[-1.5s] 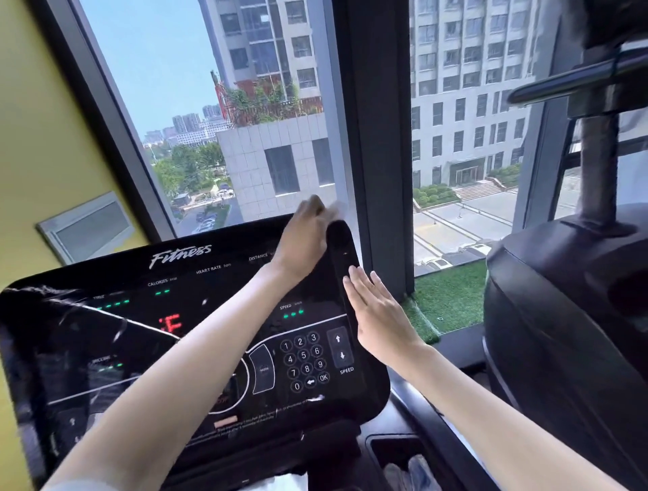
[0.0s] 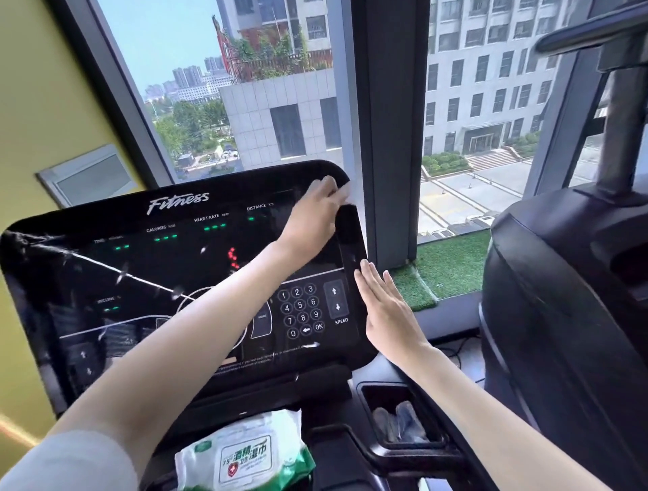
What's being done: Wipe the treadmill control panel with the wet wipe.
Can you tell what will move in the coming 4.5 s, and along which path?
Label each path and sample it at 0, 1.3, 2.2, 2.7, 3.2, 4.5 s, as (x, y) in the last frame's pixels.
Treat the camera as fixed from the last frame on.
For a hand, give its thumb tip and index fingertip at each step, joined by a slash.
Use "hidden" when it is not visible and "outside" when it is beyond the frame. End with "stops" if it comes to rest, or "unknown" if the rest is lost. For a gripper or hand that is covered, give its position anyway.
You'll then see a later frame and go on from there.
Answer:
small white wet wipe: (346, 193) (379, 270) (367, 233) (369, 245) (385, 316) (383, 344)
left hand: (323, 210)/(344, 198) (347, 274)/(373, 267) (333, 248)/(355, 237) (330, 266)/(350, 252) (353, 319)/(372, 313) (364, 338)/(368, 340)
right hand: (376, 315)/(359, 269) (382, 346)/(365, 306) (387, 368)/(376, 358) (389, 361)/(378, 365) (390, 334)/(398, 332) (397, 345)/(385, 315)

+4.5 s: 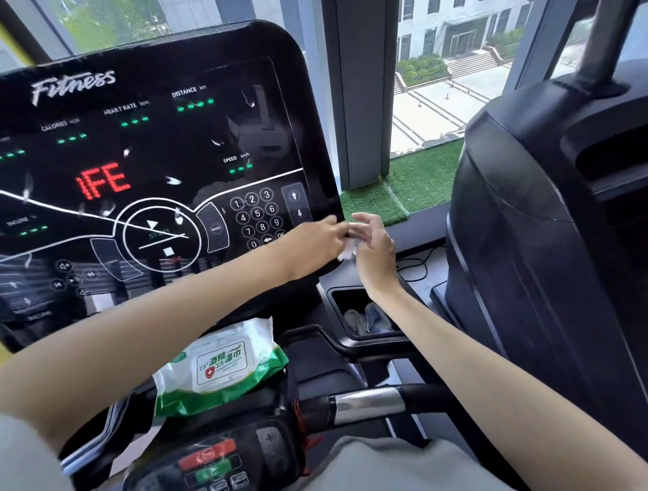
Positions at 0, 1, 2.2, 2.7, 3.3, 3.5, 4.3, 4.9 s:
small white wet wipe: (349, 248) (231, 293) outside (12, 295) outside outside outside outside
left hand: (329, 243)/(335, 246) (193, 296)/(227, 289) outside outside outside outside outside outside
right hand: (364, 248)/(351, 219) (280, 275)/(255, 253) (103, 331)/(78, 321) (24, 273)/(4, 272) (43, 249)/outside (88, 217)/(41, 172) (94, 206)/(79, 182) (100, 213)/(72, 181)

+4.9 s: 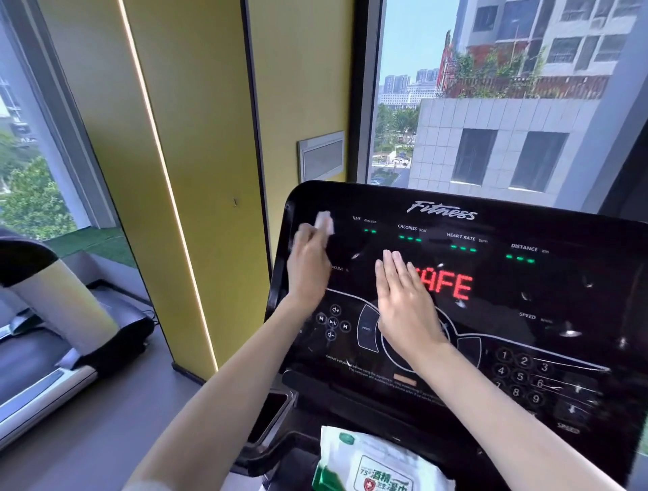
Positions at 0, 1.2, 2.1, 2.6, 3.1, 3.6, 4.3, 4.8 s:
small white wet wipe: (324, 223) (308, 248) (320, 222) (385, 239) (380, 222) (367, 214) (364, 218) (416, 249)
left hand: (311, 249)/(319, 217) (307, 271)/(310, 245) (315, 248)/(318, 215) (364, 254)/(386, 227) (363, 249)/(382, 211) (358, 240)/(367, 209) (360, 249)/(363, 218) (389, 266)/(419, 242)
right hand: (393, 295)/(387, 263) (390, 290)/(387, 258) (392, 294)/(388, 257) (436, 305)/(422, 254) (468, 317)/(457, 254) (467, 322)/(457, 260) (465, 322)/(458, 250) (469, 309)/(463, 246)

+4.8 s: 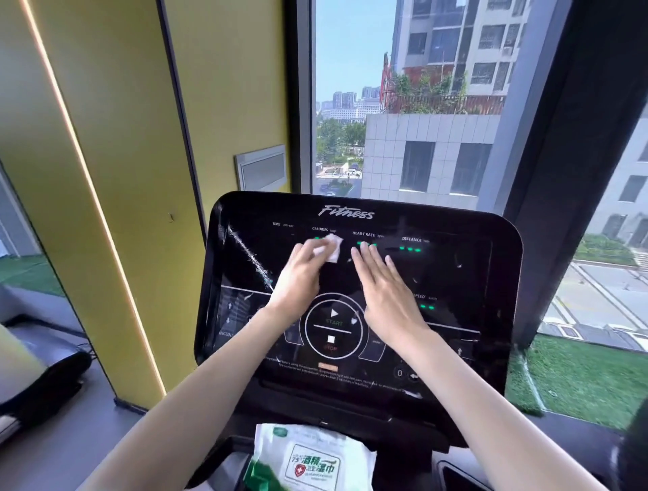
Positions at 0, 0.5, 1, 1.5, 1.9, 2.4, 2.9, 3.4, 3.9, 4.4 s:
small white wet wipe: (329, 248) (294, 231) (327, 277) (293, 270) (323, 254) (340, 253) (355, 252) (339, 232) (338, 225) (410, 239)
left hand: (308, 265)/(330, 241) (290, 260)/(295, 230) (302, 296)/(324, 270) (286, 296)/(294, 272) (312, 285)/(324, 255) (311, 270)/(337, 246) (327, 272)/(352, 248) (321, 253)/(338, 231) (332, 250)/(338, 224) (388, 263)/(407, 241)
right hand: (373, 296)/(360, 241) (405, 313)/(386, 270) (395, 308)/(385, 271) (397, 307)/(386, 271) (398, 309)/(386, 270) (403, 312)/(386, 271) (400, 312)/(385, 271) (399, 317)/(386, 271) (418, 323)/(400, 268) (450, 339)/(447, 289)

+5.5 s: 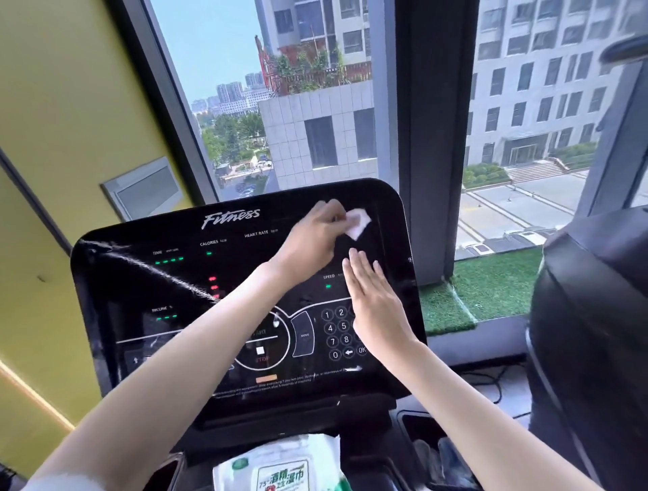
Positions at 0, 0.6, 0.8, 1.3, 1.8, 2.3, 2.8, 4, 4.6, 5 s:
small white wet wipe: (356, 223) (368, 250) (343, 211) (359, 271) (315, 254) (306, 276) (281, 279) (385, 298) (362, 231) (365, 249)
left hand: (327, 231)/(354, 222) (332, 261)/(364, 251) (313, 234)/(342, 215) (326, 277)/(350, 267) (294, 283)/(316, 258) (280, 302)/(303, 272) (268, 312)/(283, 284) (353, 306)/(378, 292) (331, 247)/(359, 233) (331, 264)/(360, 251)
right hand: (368, 305)/(351, 260) (379, 335)/(366, 290) (380, 337)/(368, 292) (374, 338)/(369, 295) (371, 335)/(367, 295) (352, 343)/(337, 300) (346, 336)/(338, 302) (407, 358)/(393, 312) (417, 386)/(398, 334) (407, 381)/(391, 330)

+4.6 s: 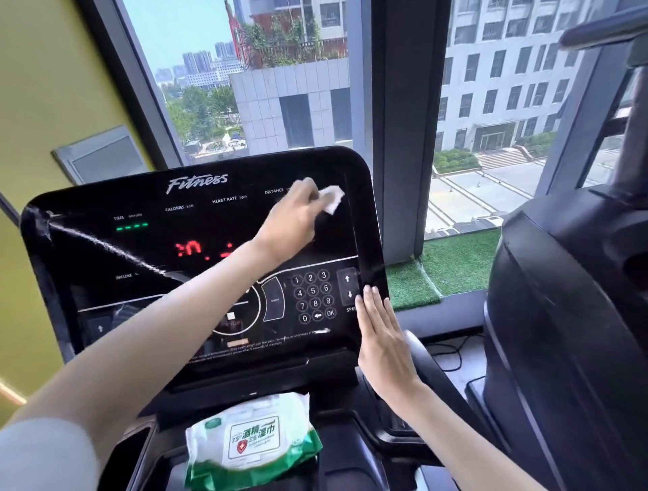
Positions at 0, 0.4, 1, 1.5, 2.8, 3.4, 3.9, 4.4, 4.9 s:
small white wet wipe: (331, 198) (334, 217) (344, 256) (334, 250) (323, 288) (302, 292) (327, 316) (315, 264) (359, 266)
left hand: (301, 214)/(328, 201) (301, 231)/(329, 218) (309, 264)/(334, 256) (310, 281)/(335, 259) (291, 315)/(320, 288) (282, 315)/(298, 293) (298, 324)/(319, 306) (288, 296)/(309, 262) (333, 277)/(345, 264)
right hand: (381, 344)/(364, 297) (372, 340)/(358, 294) (372, 369)/(364, 313) (376, 378)/(373, 328) (379, 361)/(372, 359) (352, 348)/(358, 321) (349, 347)/(356, 321) (352, 346)/(357, 321) (354, 346)/(360, 325)

